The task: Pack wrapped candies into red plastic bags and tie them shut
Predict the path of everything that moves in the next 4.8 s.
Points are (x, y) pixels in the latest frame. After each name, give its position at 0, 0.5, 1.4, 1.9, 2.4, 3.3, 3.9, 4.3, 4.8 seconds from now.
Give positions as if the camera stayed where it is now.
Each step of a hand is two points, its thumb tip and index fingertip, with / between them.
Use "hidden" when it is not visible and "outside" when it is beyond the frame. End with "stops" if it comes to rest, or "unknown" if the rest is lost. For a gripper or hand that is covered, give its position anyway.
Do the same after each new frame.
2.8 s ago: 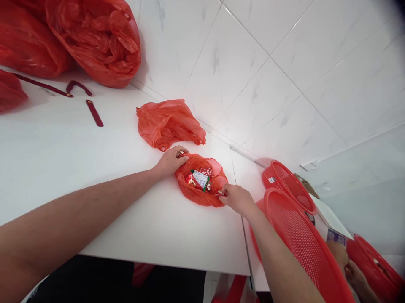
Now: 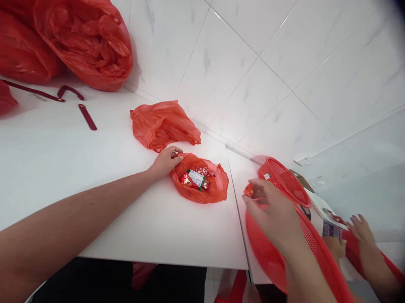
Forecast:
red plastic bag with handles: (199, 178) (199, 180) (209, 171) (217, 165) (211, 161) (210, 190) (202, 195) (203, 198) (202, 195)
small red-orange wrapped candy: (249, 191) (207, 182) hidden hidden hidden hidden hidden hidden hidden
left hand: (184, 158)/(183, 154) (184, 157)/(183, 154) (201, 128)/(196, 122) (201, 112)/(195, 97) (198, 173)/(192, 143) (205, 177)/(208, 170) (201, 170)/(195, 174) (201, 182)/(202, 171) (198, 167)/(198, 170)
right hand: (247, 195)/(248, 185) (221, 174)/(233, 162) (241, 175)/(235, 169) (248, 174)/(242, 166) (224, 175)/(225, 161) (236, 174)/(234, 183) (218, 176)/(210, 165) (213, 173)/(210, 177) (215, 175)/(211, 180)

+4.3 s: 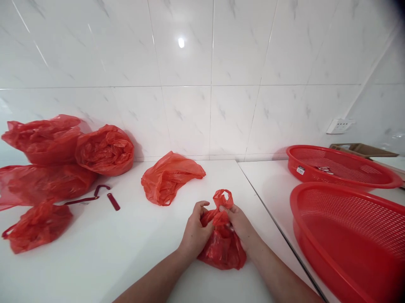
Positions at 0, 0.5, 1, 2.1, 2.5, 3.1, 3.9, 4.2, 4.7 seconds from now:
red plastic bag with handles: (221, 241) (218, 237) (222, 233) (218, 236) (223, 236) (220, 229) (219, 206) (217, 210) (186, 226)
left hand: (214, 221)/(211, 207) (204, 205)/(207, 207) (211, 204)/(218, 201) (213, 212)/(211, 211) (220, 213)/(219, 219) (206, 204)/(205, 204) (190, 199)/(190, 191) (214, 213)/(205, 188) (177, 224)/(179, 216)
right hand: (219, 206)/(220, 211) (223, 208)/(221, 214) (226, 215)/(222, 198) (221, 219)/(219, 207) (230, 211)/(233, 210) (236, 201)/(236, 200) (248, 196)/(249, 192) (227, 212)/(223, 200) (227, 208)/(224, 205)

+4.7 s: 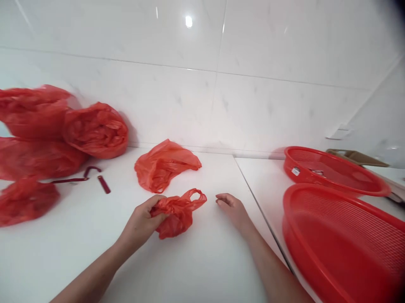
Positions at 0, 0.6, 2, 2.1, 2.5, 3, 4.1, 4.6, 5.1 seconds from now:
red plastic bag with handles: (175, 215) (39, 211) stops
red plastic bag with handles: hidden hidden hidden hidden (178, 204) (195, 181) (197, 202) (207, 205) (210, 223)
loose bundle of red plastic bags: (164, 165) (164, 165) (177, 169) (177, 169) hidden hidden (167, 156) (148, 156) (146, 157)
left hand: (166, 212)/(170, 205) (99, 190)/(83, 177) (169, 188)/(173, 186) (169, 188)/(173, 184) unknown
right hand: (219, 201)/(216, 197) (216, 204)/(213, 202) (185, 193)/(186, 175) (186, 191)/(187, 175) (206, 202)/(205, 202) (222, 188)/(222, 188) (223, 204)/(220, 203) (241, 189)/(236, 186) (231, 192)/(229, 188)

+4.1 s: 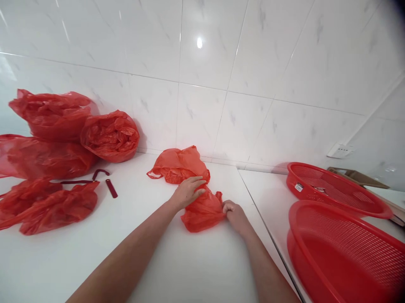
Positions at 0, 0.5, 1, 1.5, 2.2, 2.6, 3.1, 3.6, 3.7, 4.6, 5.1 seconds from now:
red plastic bag with handles: (203, 212) (212, 216) (216, 235) (205, 195) (210, 201) (206, 194) (218, 193) (222, 200) (222, 199) (214, 200) (213, 207)
loose bundle of red plastic bags: (179, 165) (159, 163) stops
left hand: (201, 189)/(204, 182) (181, 178)/(180, 176) (207, 217)/(206, 204) (196, 194)/(198, 192) (211, 201)/(213, 213) unknown
right hand: (230, 216)/(227, 215) (247, 202)/(241, 199) (238, 204)/(235, 200) (246, 194)/(246, 197) (212, 206)/(212, 201) (227, 203)/(228, 201) (245, 196)/(246, 195) (252, 195)/(249, 196) (254, 195)/(256, 193) (234, 214)/(229, 208) (232, 210)/(228, 214)

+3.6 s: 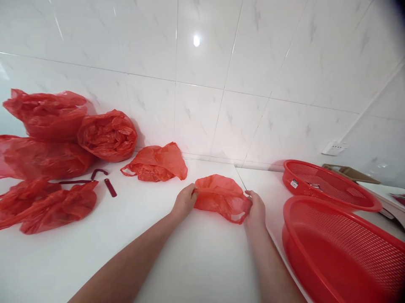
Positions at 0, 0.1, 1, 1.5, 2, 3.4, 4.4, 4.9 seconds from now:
red plastic bag with handles: (220, 197) (220, 196) (212, 197) (211, 204) (212, 208) (206, 220) (203, 200) (202, 198)
left hand: (197, 193)/(197, 197) (197, 191)/(196, 195) (185, 172)/(186, 173) (206, 202)/(212, 199) (195, 221)/(211, 197) (202, 203)/(205, 209) (211, 223)/(224, 216) (222, 223)/(235, 223)
right hand: (249, 192)/(247, 193) (251, 192)/(253, 189) (232, 210)/(227, 204) (230, 207)/(226, 210) (223, 203)/(225, 193) (226, 199)/(223, 199) (238, 196)/(235, 199) (241, 193)/(240, 200)

